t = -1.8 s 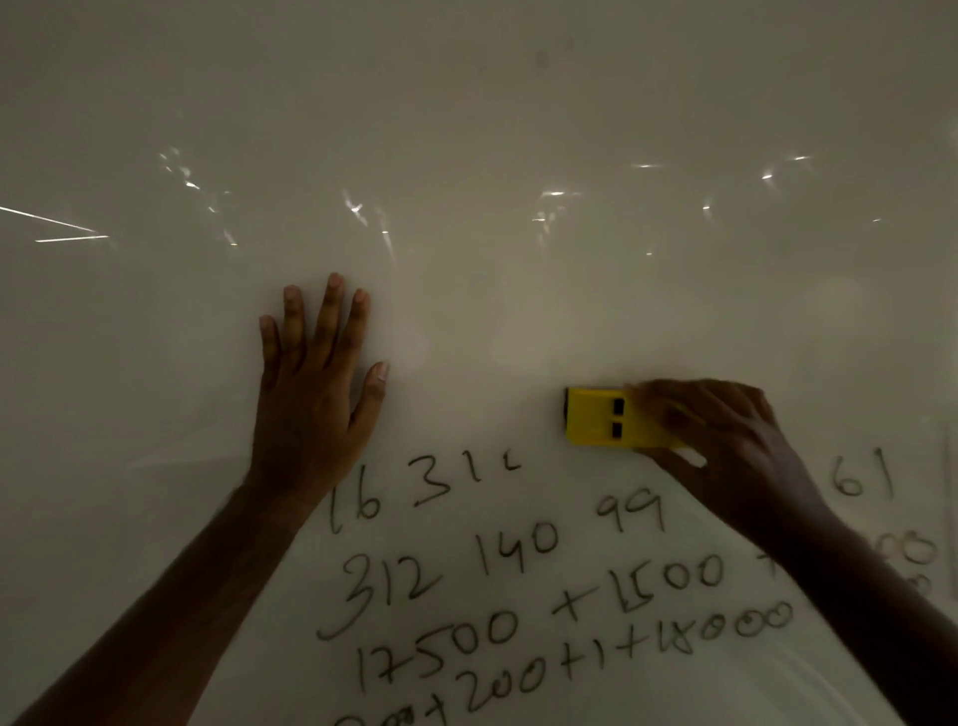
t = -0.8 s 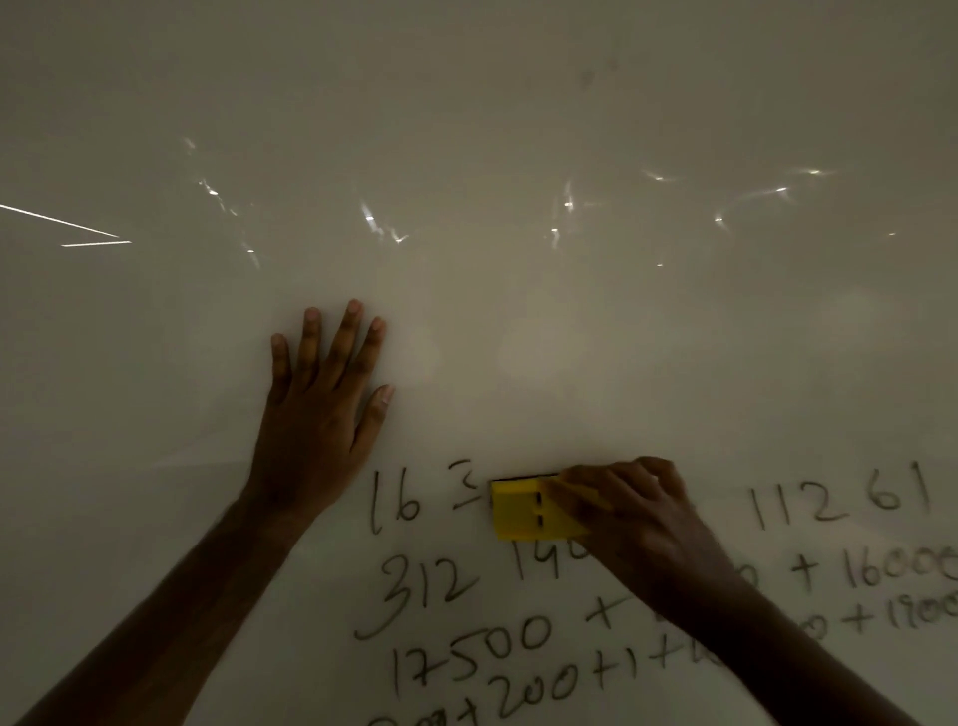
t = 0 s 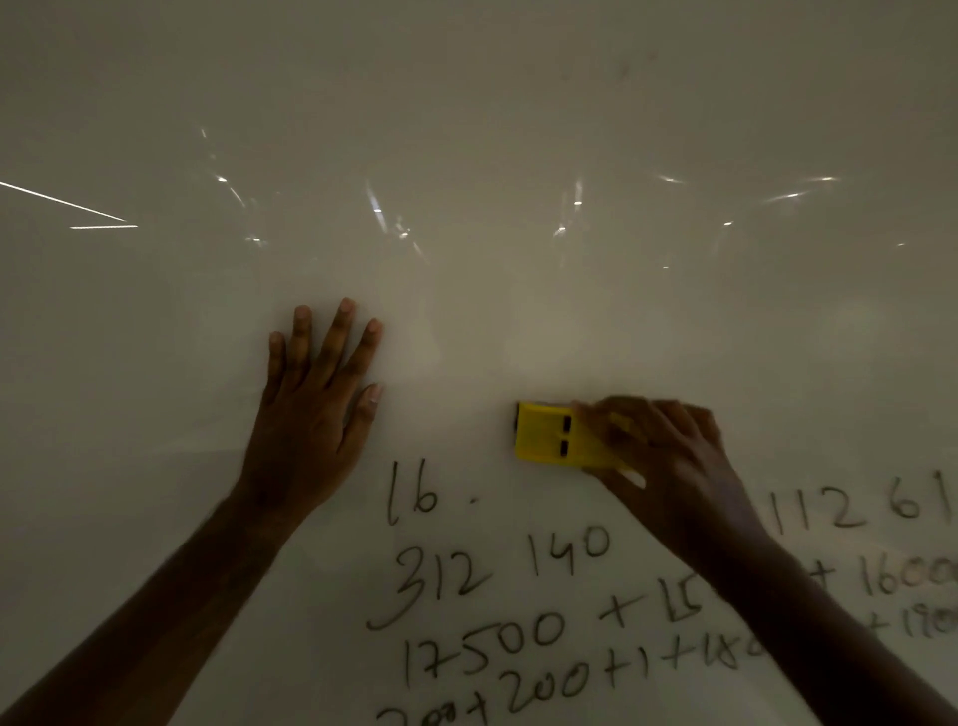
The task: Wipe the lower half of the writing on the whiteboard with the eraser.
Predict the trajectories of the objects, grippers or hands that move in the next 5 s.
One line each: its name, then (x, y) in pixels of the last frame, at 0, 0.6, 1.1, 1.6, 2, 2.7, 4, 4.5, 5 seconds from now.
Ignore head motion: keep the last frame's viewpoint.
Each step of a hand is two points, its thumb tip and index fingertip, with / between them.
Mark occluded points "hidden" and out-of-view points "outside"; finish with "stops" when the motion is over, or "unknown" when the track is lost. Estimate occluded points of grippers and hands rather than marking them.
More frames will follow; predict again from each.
yellow whiteboard eraser: (578, 436) (522, 475) (513, 505) (479, 521) (402, 531) (429, 594) (433, 620) (480, 602) (522, 584)
left hand: (368, 386)/(361, 321) (359, 386)/(354, 325) (356, 392)/(341, 327) (338, 392)/(322, 330) (336, 393)/(322, 331) (335, 399)/(323, 338) (333, 401)/(322, 340) (336, 402)/(324, 341) (352, 427)/(326, 365)
right hand: (596, 465)/(585, 405) (543, 498)/(530, 439) (533, 519)/(516, 463) (500, 544)/(479, 488) (427, 553)/(399, 501) (473, 590)/(428, 558) (460, 627)/(419, 598) (518, 598)/(483, 559) (552, 594)/(521, 555)

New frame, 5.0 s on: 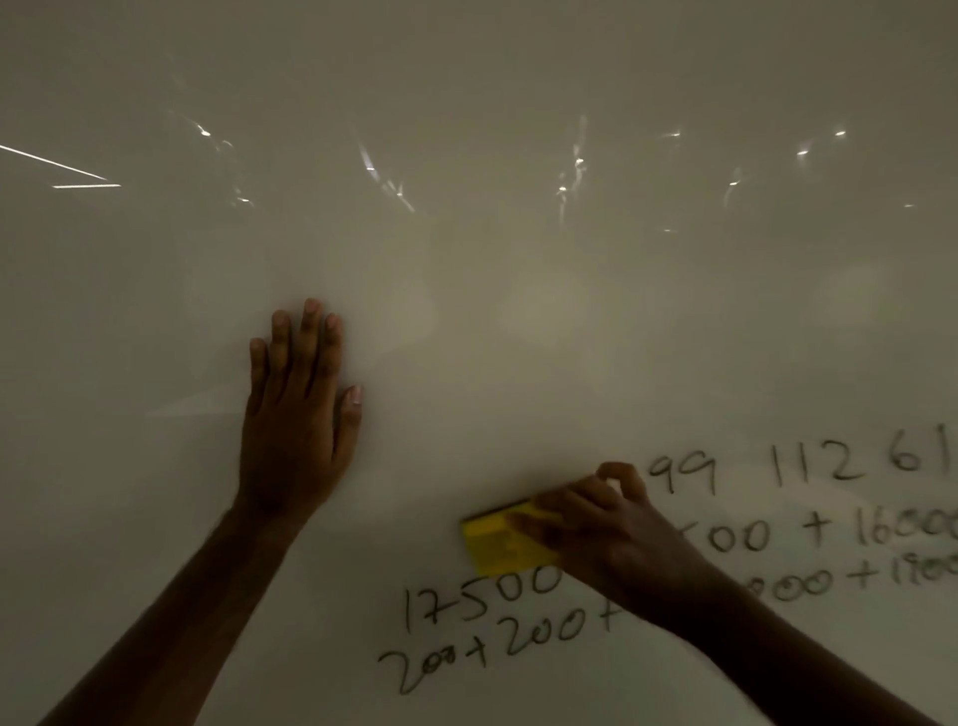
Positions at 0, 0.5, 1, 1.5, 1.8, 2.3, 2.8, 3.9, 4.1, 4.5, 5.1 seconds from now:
yellow whiteboard eraser: (521, 536) (552, 464) (594, 434) (689, 423) (707, 498) (726, 471) (739, 472) (867, 435) (915, 476) (917, 465) outside
left hand: (347, 381)/(317, 316) (419, 364)/(386, 291) (451, 350)/(421, 277) (507, 338)/(483, 263) (540, 329)/(516, 255) (602, 319)/(582, 243) (627, 324)/(600, 246) (720, 331)/(705, 253) (732, 332)/(715, 254) (761, 331)/(749, 251) (773, 333)/(761, 256)
right hand: (550, 546)/(520, 507) (583, 496)/(563, 448) (612, 455)/(607, 400) (705, 442)/(705, 384) (738, 522)/(721, 467) (756, 501)/(743, 449) (755, 498)/(751, 445) (884, 477)/(891, 418) (931, 499)/(936, 439) (943, 497)/(947, 439) outside

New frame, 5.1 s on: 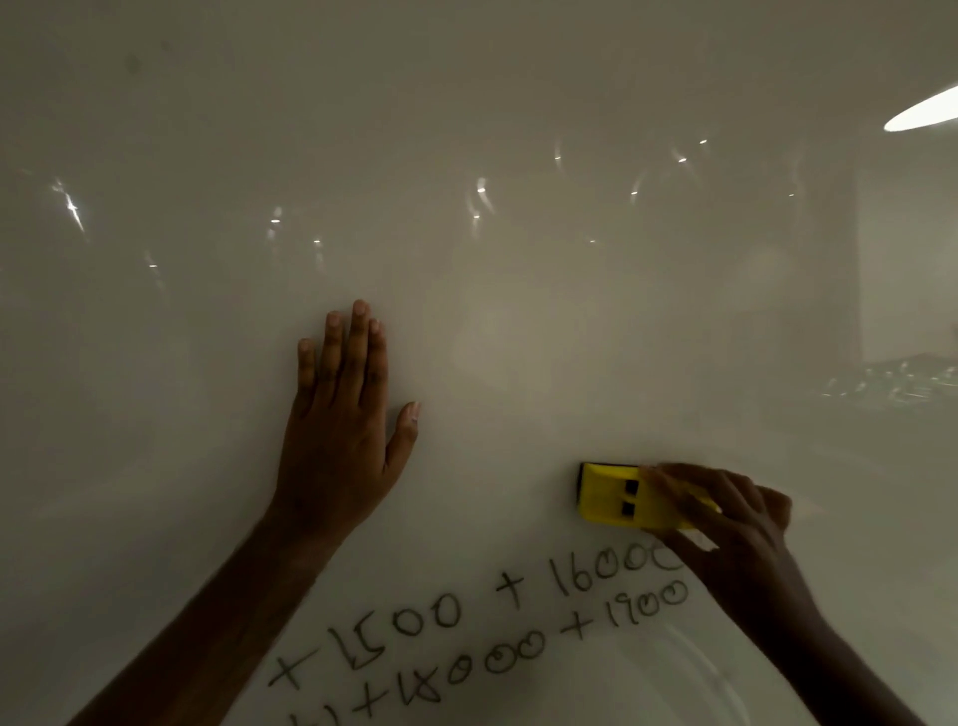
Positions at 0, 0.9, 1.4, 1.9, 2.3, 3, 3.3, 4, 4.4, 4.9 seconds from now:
yellow whiteboard eraser: (644, 498) (703, 498) (683, 511) (627, 549) (693, 535) (527, 588) (589, 546) (409, 592) (453, 558) (415, 588)
left hand: (407, 394)/(365, 318) (417, 394)/(374, 320) (420, 395)/(378, 320) (423, 398)/(383, 322) (421, 401)/(388, 325) (407, 409)/(390, 331) (350, 436)/(317, 355) (287, 450)/(242, 369) (212, 473)/(154, 395) (105, 504)/(47, 422)
right hand: (666, 528)/(661, 467) (704, 530)/(715, 477) (696, 553)/(689, 499) (649, 581)/(636, 524) (706, 565)/(703, 509) (556, 622)/(537, 570) (609, 574)/(595, 518) (430, 630)/(403, 579) (462, 587)/(448, 528) (432, 621)/(416, 562)

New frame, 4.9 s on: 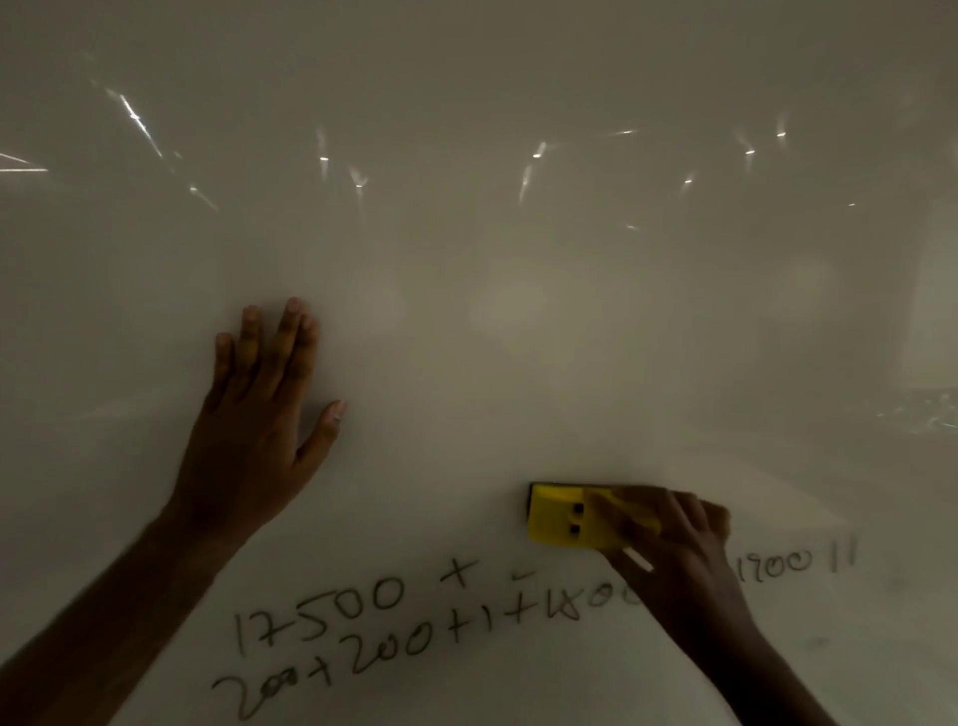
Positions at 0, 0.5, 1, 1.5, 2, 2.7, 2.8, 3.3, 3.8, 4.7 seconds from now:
yellow whiteboard eraser: (590, 516) (546, 576) (495, 599) (385, 621) (329, 629) (332, 641) (338, 587) (289, 646) (275, 674) (233, 673)
left hand: (334, 398)/(295, 315) (306, 411)/(268, 331) (272, 420)/(229, 337) (256, 431)/(217, 353) (235, 439)/(197, 363) (178, 467)/(155, 393) (178, 469)/(153, 395) (175, 491)/(143, 419) (173, 503)/(141, 434) (171, 509)/(136, 441)
right hand: (605, 547)/(592, 494) (568, 591)/(547, 544) (516, 617)/(488, 578) (418, 638)/(386, 601) (354, 646)/(322, 612) (361, 641)/(324, 607) (360, 606)/(329, 568) (316, 649)/(275, 618) (306, 684)/(258, 660) (277, 679)/(233, 662)

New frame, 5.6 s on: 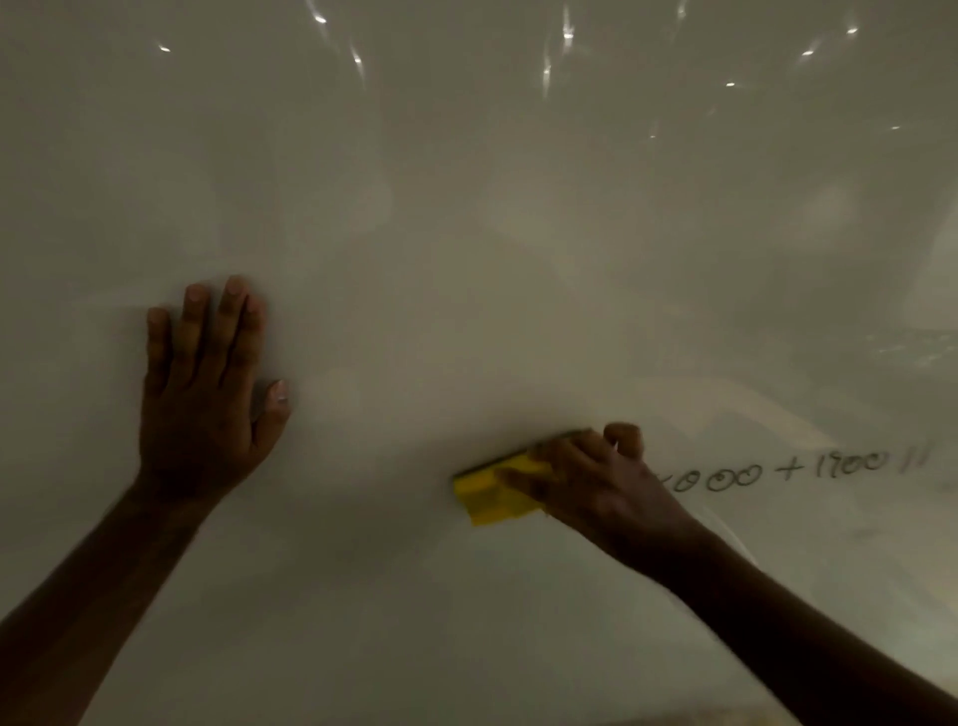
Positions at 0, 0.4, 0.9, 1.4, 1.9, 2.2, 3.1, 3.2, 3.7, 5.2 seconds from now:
yellow whiteboard eraser: (512, 484) (524, 539) (562, 467) (619, 428) (687, 433) (695, 512) (811, 425) (805, 416) (846, 444) (871, 490)
left hand: (277, 373)/(240, 293) (338, 380)/(261, 299) (427, 366)/(352, 285) (475, 343)/(430, 256) (562, 315)/(532, 226) (597, 304)/(574, 216) (666, 307)/(655, 216) (697, 307)/(690, 218) (718, 307)/(711, 217) (726, 322)/(735, 242)
right hand: (542, 487)/(507, 464) (546, 538)/(509, 527) (593, 482)/(564, 462) (645, 434)/(625, 402) (703, 435)/(686, 405) (716, 519)/(686, 504) (836, 437)/(824, 399) (823, 433)/(814, 395) (847, 461)/(853, 418) (848, 517)/(900, 476)

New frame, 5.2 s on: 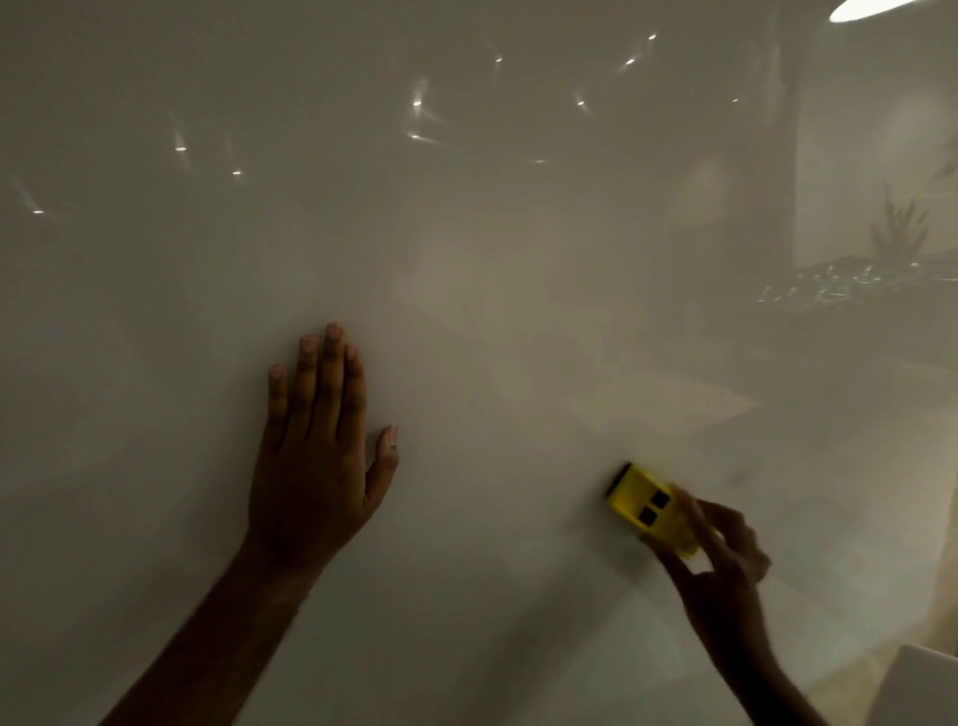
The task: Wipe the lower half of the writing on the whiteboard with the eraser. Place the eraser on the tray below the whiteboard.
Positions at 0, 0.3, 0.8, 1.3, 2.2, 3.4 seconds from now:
yellow whiteboard eraser: (659, 510) (750, 435) (732, 503) (658, 371) (165, 346) outside
left hand: (381, 415)/(338, 339) (386, 416)/(341, 340) (388, 419)/(343, 342) (386, 423)/(340, 344) (78, 505)/outside outside/(432, 652)
right hand: (651, 544)/(673, 490) (717, 463)/(767, 422) (709, 522)/(747, 488) (624, 392)/(677, 344) (194, 394)/(188, 296) outside

